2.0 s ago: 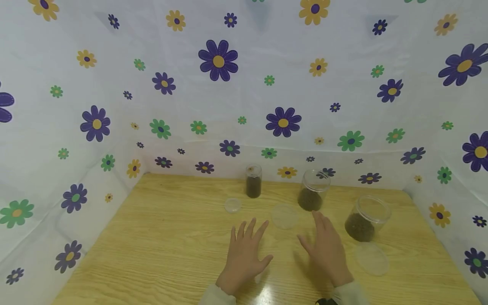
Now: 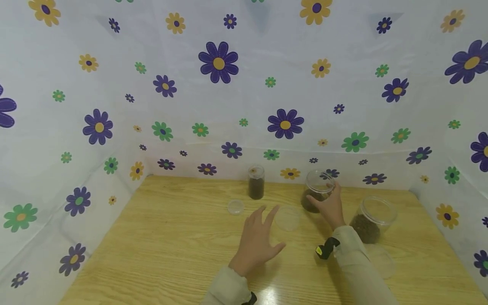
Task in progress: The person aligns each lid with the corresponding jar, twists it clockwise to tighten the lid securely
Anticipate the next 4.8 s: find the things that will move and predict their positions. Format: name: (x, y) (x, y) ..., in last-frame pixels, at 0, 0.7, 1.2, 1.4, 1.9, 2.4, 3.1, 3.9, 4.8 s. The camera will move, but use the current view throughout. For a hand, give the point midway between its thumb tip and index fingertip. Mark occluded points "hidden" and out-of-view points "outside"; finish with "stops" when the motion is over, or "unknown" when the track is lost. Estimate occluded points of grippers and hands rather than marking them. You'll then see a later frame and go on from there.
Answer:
left hand: (272, 220) (280, 214) (283, 211) (282, 210) (286, 208) (288, 209) (289, 211) stops

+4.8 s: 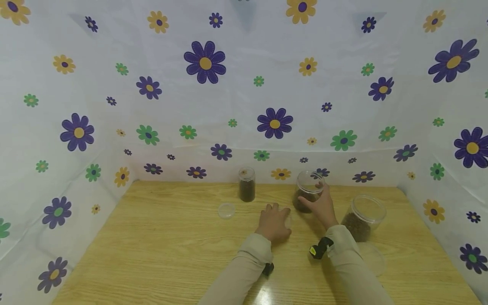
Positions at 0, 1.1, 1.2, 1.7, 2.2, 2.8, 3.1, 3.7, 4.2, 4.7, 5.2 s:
medium clear jar of dark beans: (307, 192) (307, 194) (307, 195) (306, 202) (305, 209) (303, 218) (303, 220) (301, 225) (300, 227) stops
medium clear plastic lid: (284, 221) (281, 223) (280, 223) (276, 225) (274, 230) (270, 234) (268, 235) (264, 235) (263, 233) (259, 221) (265, 214)
left hand: (279, 216) (276, 215) (276, 215) (272, 218) (269, 224) (266, 227) (265, 227) (261, 228) (261, 225) (258, 213) (263, 205)
right hand: (298, 186) (297, 189) (297, 189) (296, 193) (294, 200) (292, 210) (292, 214) (290, 218) (290, 218) (288, 219) (285, 220)

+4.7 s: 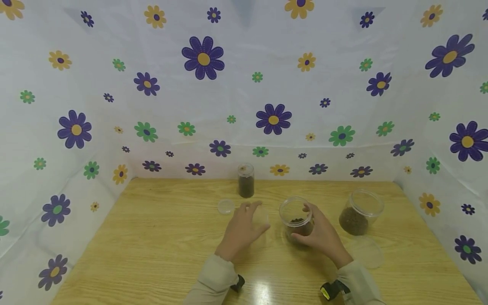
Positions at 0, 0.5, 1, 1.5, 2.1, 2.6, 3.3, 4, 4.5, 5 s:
medium clear plastic lid: (258, 217) (264, 209) (276, 209) (283, 211) (283, 212) (282, 214) (281, 216) (279, 217) (276, 220) (276, 220)
left hand: (257, 209) (263, 201) (274, 201) (280, 201) (281, 203) (280, 204) (280, 207) (277, 208) (274, 211) (273, 210)
right hand: (287, 214) (284, 215) (282, 216) (281, 217) (279, 217) (278, 217) (277, 218) (278, 220) (277, 223) (276, 224)

